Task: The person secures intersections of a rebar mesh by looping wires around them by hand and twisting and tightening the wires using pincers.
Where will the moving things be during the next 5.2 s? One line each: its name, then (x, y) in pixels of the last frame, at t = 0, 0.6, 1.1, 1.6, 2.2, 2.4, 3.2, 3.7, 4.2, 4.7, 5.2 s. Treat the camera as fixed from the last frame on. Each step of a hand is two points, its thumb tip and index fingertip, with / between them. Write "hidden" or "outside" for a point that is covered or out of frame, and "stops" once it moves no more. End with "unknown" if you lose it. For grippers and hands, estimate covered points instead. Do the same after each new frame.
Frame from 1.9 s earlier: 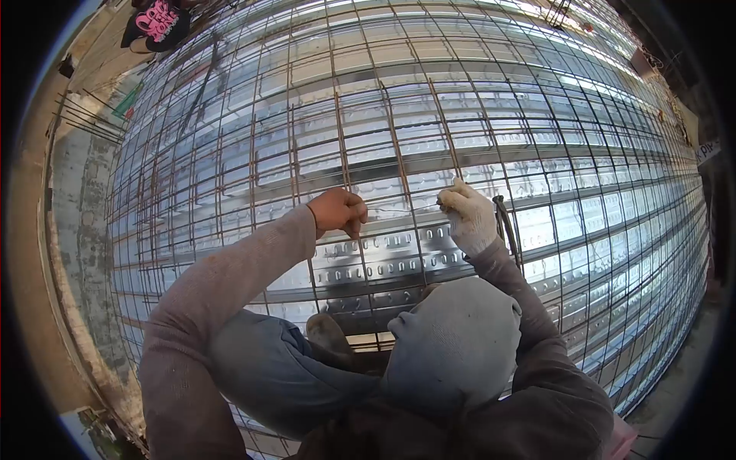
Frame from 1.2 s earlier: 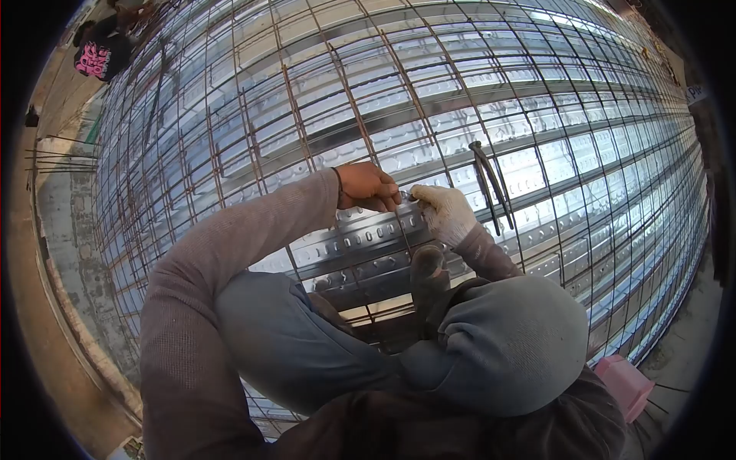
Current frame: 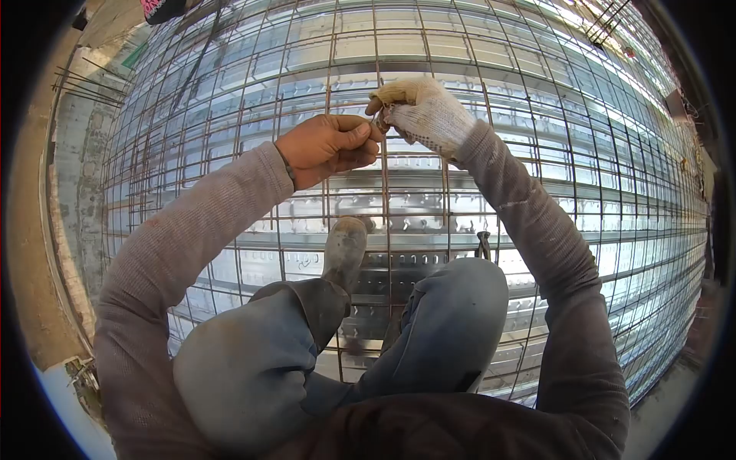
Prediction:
thin tie wire: (377, 120) (403, 166) (396, 138) (389, 154) (385, 153) (384, 155) (381, 158) (396, 153) (379, 148) (378, 150) (387, 147)
left hand: (370, 124)/(377, 137) (396, 163)/(399, 161) (363, 158)/(363, 151) (371, 172)/(369, 169) (377, 161)/(375, 166) (377, 154)/(374, 156) (382, 158)/(379, 156) (378, 163)/(378, 159) (379, 168)/(383, 155) (359, 159)/(370, 153) (429, 150)/(425, 149)
right hand: (382, 103)/(376, 105) (406, 172)/(406, 173) (412, 133)/(414, 134) (403, 150)/(402, 151) (394, 149)/(391, 151) (396, 151)/(387, 156) (369, 161)/(364, 161) (417, 143)/(411, 155) (381, 152)/(383, 152) (385, 154)/(386, 151) (383, 171)/(389, 161)

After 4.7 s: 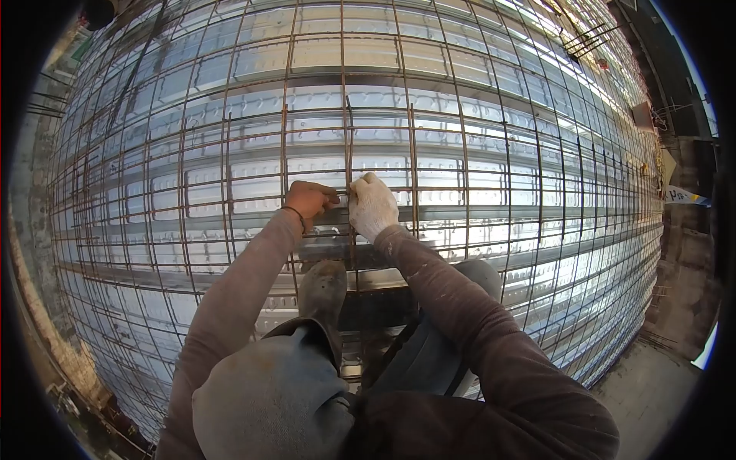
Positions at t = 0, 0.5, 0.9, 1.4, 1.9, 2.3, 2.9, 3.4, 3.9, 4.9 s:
thin tie wire: (345, 191) (354, 186) hidden hidden hidden (338, 191) (330, 202) (343, 199) (341, 178) (352, 191)
left hand: (324, 200)/(335, 191) (403, 192)/(398, 190) (400, 178)/(380, 164) (383, 170)/(375, 161) (366, 197)/(327, 171) (322, 191)/(310, 174) (309, 212)/(307, 199) (328, 213)/(331, 203) (352, 203)/(343, 193) (349, 194)/(349, 191)
right hand: (354, 198)/(355, 193) (350, 212)/(356, 199) (361, 202)/(368, 196) (355, 193)/(353, 183) (350, 203)/(351, 193) (342, 199)/(352, 187) (341, 196)/(352, 187) (348, 193)/(350, 184) (349, 197)/(347, 181) (494, 247)/(494, 235)

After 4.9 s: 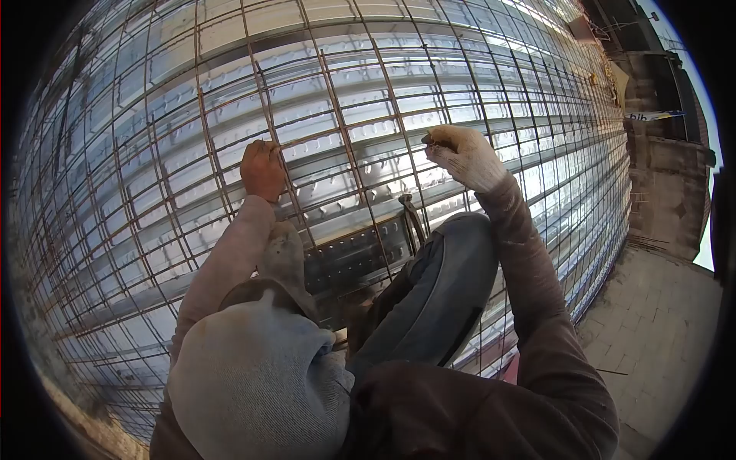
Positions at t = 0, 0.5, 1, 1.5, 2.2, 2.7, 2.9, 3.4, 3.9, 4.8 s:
steel pincers: (412, 223) (412, 223) (417, 212) (288, 129) (258, 130) (248, 147) (241, 149) (291, 131) (271, 178) (275, 152)
thin tie wire: (279, 147) (278, 146) (279, 151) (279, 151) (269, 156) (261, 160) (260, 160) (288, 146) (267, 153) (269, 155)
left hand: (275, 149)/(275, 147) (283, 148)/(278, 150) (314, 171)/(307, 159) (335, 160)/(325, 147) (336, 166)/(331, 159) (336, 167)/(335, 160) (335, 170)/(331, 166) (312, 173)/(301, 154) (257, 142)/(288, 129) (293, 120)/(298, 129)
right hand: (432, 152)/(429, 143) (420, 260)/(423, 259) (441, 240)/(444, 237) (342, 108)/(335, 98) (280, 110)/(265, 98) (273, 124)/(265, 106) (266, 126)/(269, 113) (327, 103)/(321, 96) (286, 180)/(299, 194) (318, 143)/(312, 119)

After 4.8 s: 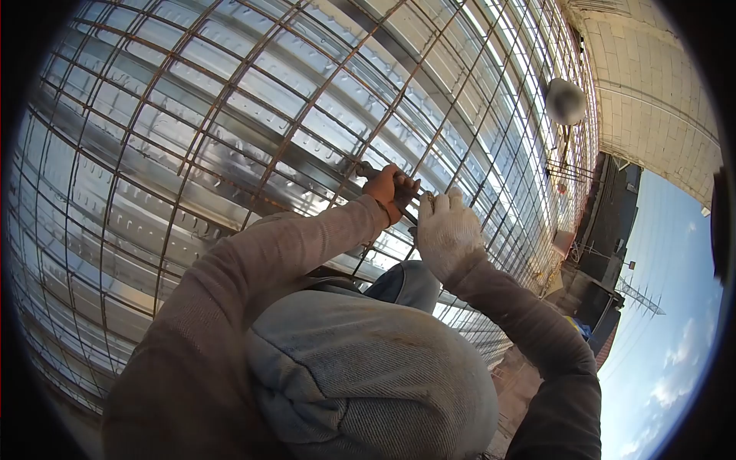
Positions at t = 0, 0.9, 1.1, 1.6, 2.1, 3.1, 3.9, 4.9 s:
steel pincers: (391, 191) (391, 185) (399, 191) (401, 186) (397, 201) (387, 228) (395, 294) (518, 382)
left hand: (395, 163)/(397, 177) (394, 162)/(394, 175) (395, 158)/(397, 173) (393, 159)/(392, 173) (383, 166)/(386, 178) (376, 181)/(400, 202) (366, 214)/(368, 219) (392, 211)/(380, 206)
right hand: (425, 222)/(436, 203) (421, 221)/(428, 202) (429, 213)/(430, 196) (421, 220)/(427, 195) (399, 232)/(399, 243) (374, 254)/(359, 253) (387, 345)/(364, 303) (493, 382)/(499, 347)

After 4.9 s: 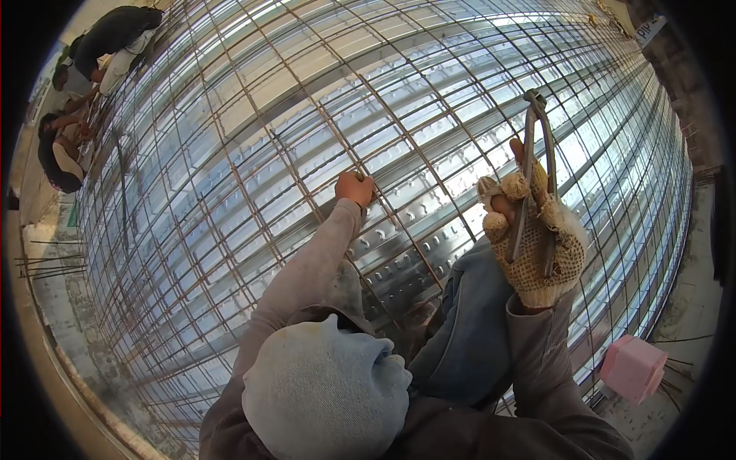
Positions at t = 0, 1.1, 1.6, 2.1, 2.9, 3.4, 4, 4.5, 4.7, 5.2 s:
steel pincers: (535, 172) (518, 221) (513, 215) (513, 214) (565, 150) (538, 132) (533, 122) stops
thin tie wire: hidden hidden hidden hidden hidden hidden (313, 105) (326, 103) (322, 111) (331, 121)
left hand: (370, 177)/(364, 185) (307, 94)/(302, 99) (344, 85)/(332, 89) (344, 85)/(332, 90) (345, 81)/(334, 87) (319, 69)/(321, 75) (289, 119)/(290, 118) (302, 129)/(301, 130) (298, 143)/(296, 145) (329, 129)/(332, 126)
right hand: (554, 205)/(514, 149) (500, 237)/(516, 236) (500, 222)/(521, 228) (509, 229)/(520, 226) (577, 168)/(584, 162) (541, 131)/(553, 124) (354, 60)/(350, 52) (355, 86)/(350, 86) (349, 93)/(345, 94) (342, 112)/(339, 117)

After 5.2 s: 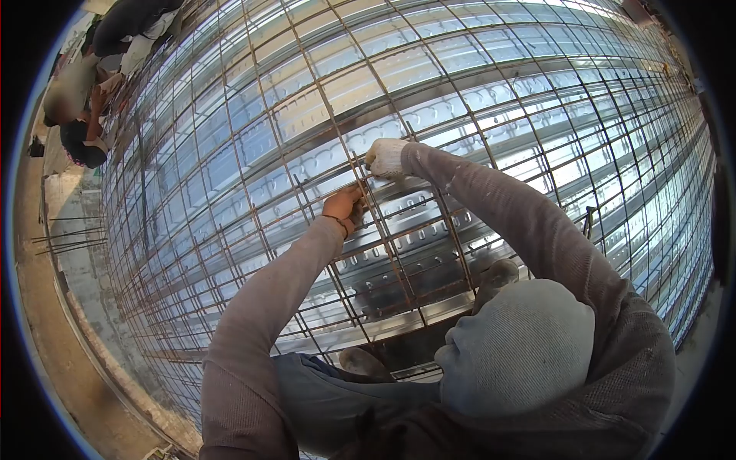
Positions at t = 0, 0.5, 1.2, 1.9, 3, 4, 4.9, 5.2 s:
steel pincers: (588, 223) (588, 223) (588, 223) (588, 223) hidden (588, 241) (539, 155) (390, 134)
left hand: (361, 188)/(364, 184) (354, 191)/(356, 188) (349, 182)/(353, 181) (347, 171)/(350, 174) (384, 146)/(369, 152) (271, 172)/(268, 168) (245, 202)/(238, 191) (236, 193)/(233, 184)
right hand: (378, 173)/(375, 174) (376, 167)/(374, 165) (364, 184)/(364, 178) (366, 180)/(361, 170) (345, 211)/(338, 196) (586, 266)/(593, 256) (543, 186)/(543, 176) (404, 141)/(390, 132)

